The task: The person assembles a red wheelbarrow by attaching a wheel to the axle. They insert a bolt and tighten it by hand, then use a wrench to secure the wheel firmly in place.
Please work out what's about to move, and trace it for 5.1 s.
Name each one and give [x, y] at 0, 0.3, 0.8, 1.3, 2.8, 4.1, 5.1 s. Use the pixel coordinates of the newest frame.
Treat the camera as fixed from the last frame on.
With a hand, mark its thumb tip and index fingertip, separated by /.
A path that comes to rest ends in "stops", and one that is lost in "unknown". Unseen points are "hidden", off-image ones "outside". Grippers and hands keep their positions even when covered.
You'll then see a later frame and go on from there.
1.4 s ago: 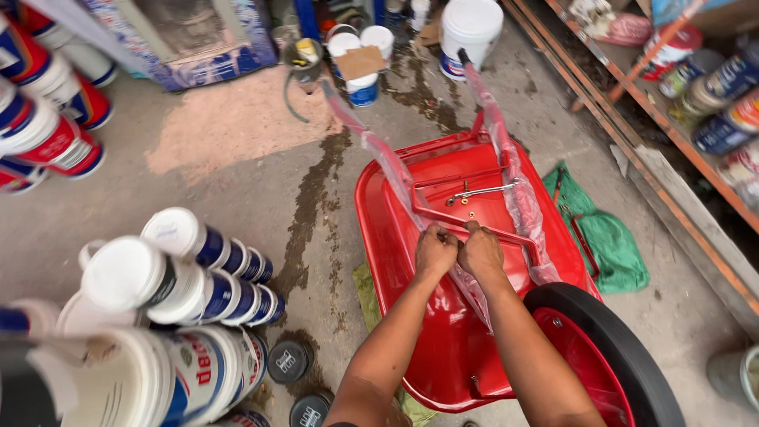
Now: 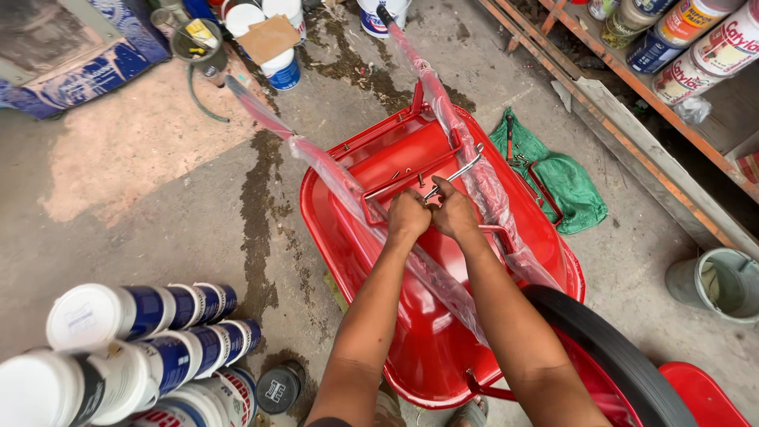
silver ring wrench: [455, 174] [469, 216] [493, 371] [501, 411] outside outside outside
left hand: [422, 205]/[423, 204] [431, 252]/[433, 249] [471, 404]/[472, 386] outside outside [579, 420]/[569, 416] [573, 419]/[552, 417]
right hand: [433, 207]/[435, 180] [444, 250]/[440, 220] [475, 380]/[471, 351] [493, 390]/[489, 377] outside outside outside

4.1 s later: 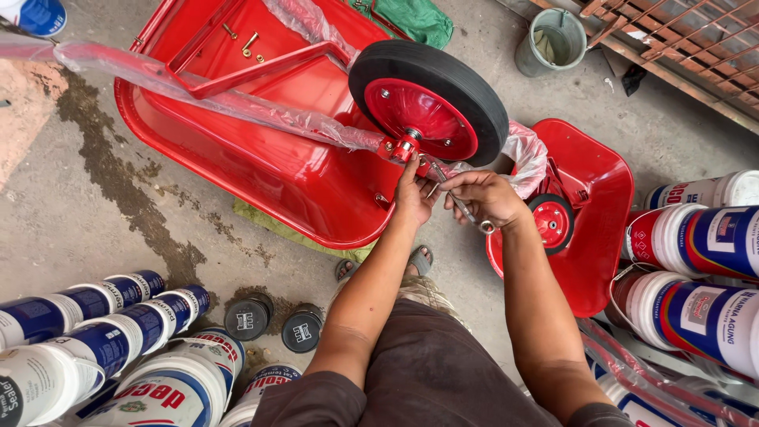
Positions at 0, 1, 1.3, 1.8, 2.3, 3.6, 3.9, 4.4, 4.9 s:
silver ring wrench: [455, 196] [452, 169] [454, 164] [458, 173] [424, 209] [478, 156] [476, 161] [476, 168] [441, 206]
left hand: [415, 149]/[424, 164] [419, 158]/[410, 170] [403, 141]/[406, 162] [403, 143]/[413, 159] [407, 146]/[412, 162] [421, 158]/[420, 158] [420, 157]/[419, 156] [418, 156]/[418, 158] [413, 167]/[414, 169]
right hand: [455, 192]/[443, 186] [462, 173]/[459, 183] [461, 163]/[456, 167] [453, 173]/[453, 174] [419, 197]/[414, 201] [507, 146]/[505, 152] [506, 163]/[504, 162] [506, 178]/[504, 174] [445, 264]/[440, 252]

